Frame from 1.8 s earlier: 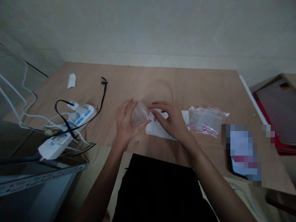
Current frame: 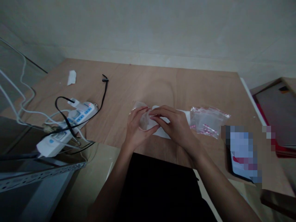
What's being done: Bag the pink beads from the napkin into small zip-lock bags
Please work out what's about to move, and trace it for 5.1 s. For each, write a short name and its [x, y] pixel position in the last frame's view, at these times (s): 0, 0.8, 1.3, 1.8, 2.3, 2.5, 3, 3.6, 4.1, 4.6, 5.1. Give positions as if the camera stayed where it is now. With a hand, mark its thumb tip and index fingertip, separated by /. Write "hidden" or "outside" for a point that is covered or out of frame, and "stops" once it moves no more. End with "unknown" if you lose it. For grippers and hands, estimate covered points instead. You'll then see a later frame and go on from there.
small clear zip-lock bag: [145, 121] [147, 120] [160, 122] [170, 125] [175, 132] [179, 133] [222, 127] [208, 121] hidden hidden hidden
small clear zip-lock bag: [139, 105] [139, 105] [139, 105] [139, 105] [139, 105] [139, 105] [139, 105] [140, 108] [155, 121] [158, 128] [156, 129]
pink beads: [150, 116] [153, 124] [155, 129] [166, 131] [173, 140] [185, 141] [220, 143] hidden hidden hidden hidden
left hand: [158, 123]/[151, 110] [158, 122]/[151, 110] [158, 117]/[156, 115] [168, 118]/[166, 120] [178, 125]/[178, 127] [182, 127]/[181, 129] [152, 110]/[148, 107] [141, 109]/[136, 106] [150, 118]/[149, 118] [156, 123]/[154, 127] [162, 142]/[154, 110]
right hand: [154, 115]/[149, 115] [154, 115]/[151, 114] [168, 118]/[166, 116] [178, 120]/[178, 116] [179, 126]/[179, 126] [181, 127]/[182, 131] [226, 109]/[221, 107] [222, 110]/[226, 103] [165, 111]/[162, 108] [162, 127]/[163, 121] [162, 127]/[161, 125]

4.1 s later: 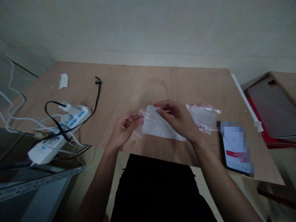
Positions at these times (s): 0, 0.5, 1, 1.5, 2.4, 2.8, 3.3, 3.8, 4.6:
small clear zip-lock bag: [147, 121] [149, 128] [147, 129] [148, 130] [148, 134] [136, 132] [136, 130] [145, 128] [160, 130]
pink beads: hidden hidden hidden hidden hidden [149, 118] [145, 117] [150, 123] [160, 136]
left hand: [142, 118]/[142, 118] [148, 123]/[147, 127] [156, 141]/[146, 110] [158, 135]/[151, 120] [157, 142]/[152, 126] [151, 136]/[141, 127] [152, 134]/[141, 126] [161, 137]/[148, 124] [154, 121]/[154, 124]
right hand: [157, 111]/[154, 108] [153, 126]/[155, 121] [154, 127]/[153, 124] [153, 132]/[149, 131] [151, 144]/[146, 137] [153, 119]/[147, 116] [147, 118]/[143, 118] [145, 135]/[144, 136] [170, 124]/[172, 118]

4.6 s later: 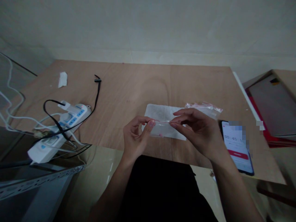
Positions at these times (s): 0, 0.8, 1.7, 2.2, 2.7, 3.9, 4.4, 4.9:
small clear zip-lock bag: [160, 129] [165, 130] [185, 136] [197, 114] hidden hidden hidden hidden
pile of zip-lock bags with pink beads: [204, 112] [204, 112] [204, 112] [204, 112] [208, 113] [118, 111] stops
left hand: [155, 120]/[154, 123] [163, 126]/[163, 126] [167, 126]/[174, 132] [154, 121]/[160, 128] [149, 122]/[156, 128] [122, 117]/[114, 109] [121, 118]/[115, 111] [119, 118]/[113, 109]
right hand: [170, 123]/[173, 117] [168, 127]/[167, 127] [190, 128]/[194, 129] [198, 113]/[200, 103] [214, 108]/[215, 105] [140, 114]/[140, 110] [143, 119]/[140, 116] [149, 120]/[146, 118]

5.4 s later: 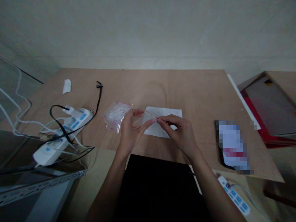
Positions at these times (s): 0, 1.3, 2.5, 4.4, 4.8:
small clear zip-lock bag: [146, 120] [161, 130] [167, 128] [166, 115] [195, 109]
left hand: [152, 119]/[144, 116] [164, 123]/[162, 129] [158, 128]/[157, 136] [162, 111]/[161, 116] [169, 112]/[169, 116]
right hand: [158, 121]/[154, 120] [163, 125]/[158, 125] [162, 142]/[157, 120] [167, 119]/[164, 108] [185, 104]/[196, 98]

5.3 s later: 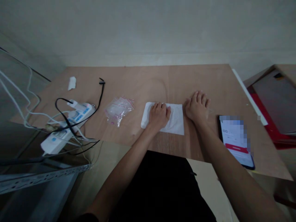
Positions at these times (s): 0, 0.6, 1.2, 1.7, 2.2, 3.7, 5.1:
small clear zip-lock bag: hidden hidden [142, 109] [171, 106] [164, 105] [170, 135] hidden
left hand: [169, 107]/[167, 112] [125, 112]/[110, 106] [150, 111]/[139, 97] [169, 102]/[166, 97] [169, 106]/[173, 108] [164, 134]/[165, 140] unknown
right hand: [188, 100]/[196, 93] [187, 99]/[196, 91] [184, 97]/[176, 96] [181, 101]/[180, 100] [171, 112]/[168, 106] [177, 132]/[175, 136] [167, 119]/[164, 120]

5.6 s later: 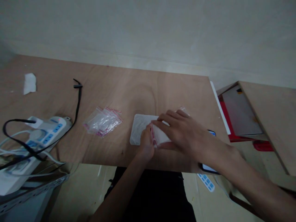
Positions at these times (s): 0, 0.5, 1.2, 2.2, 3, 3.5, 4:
small clear zip-lock bag: [160, 134] [181, 115] [185, 119] stops
small clear zip-lock bag: hidden hidden hidden [115, 119] [127, 134] [141, 135] [150, 134]
right hand: [160, 135]/[156, 127] [176, 114]/[183, 107] [165, 136]/[165, 129] [158, 135]/[154, 132] [138, 130]/[134, 131] [149, 139]/[140, 133] [154, 138]/[148, 137]

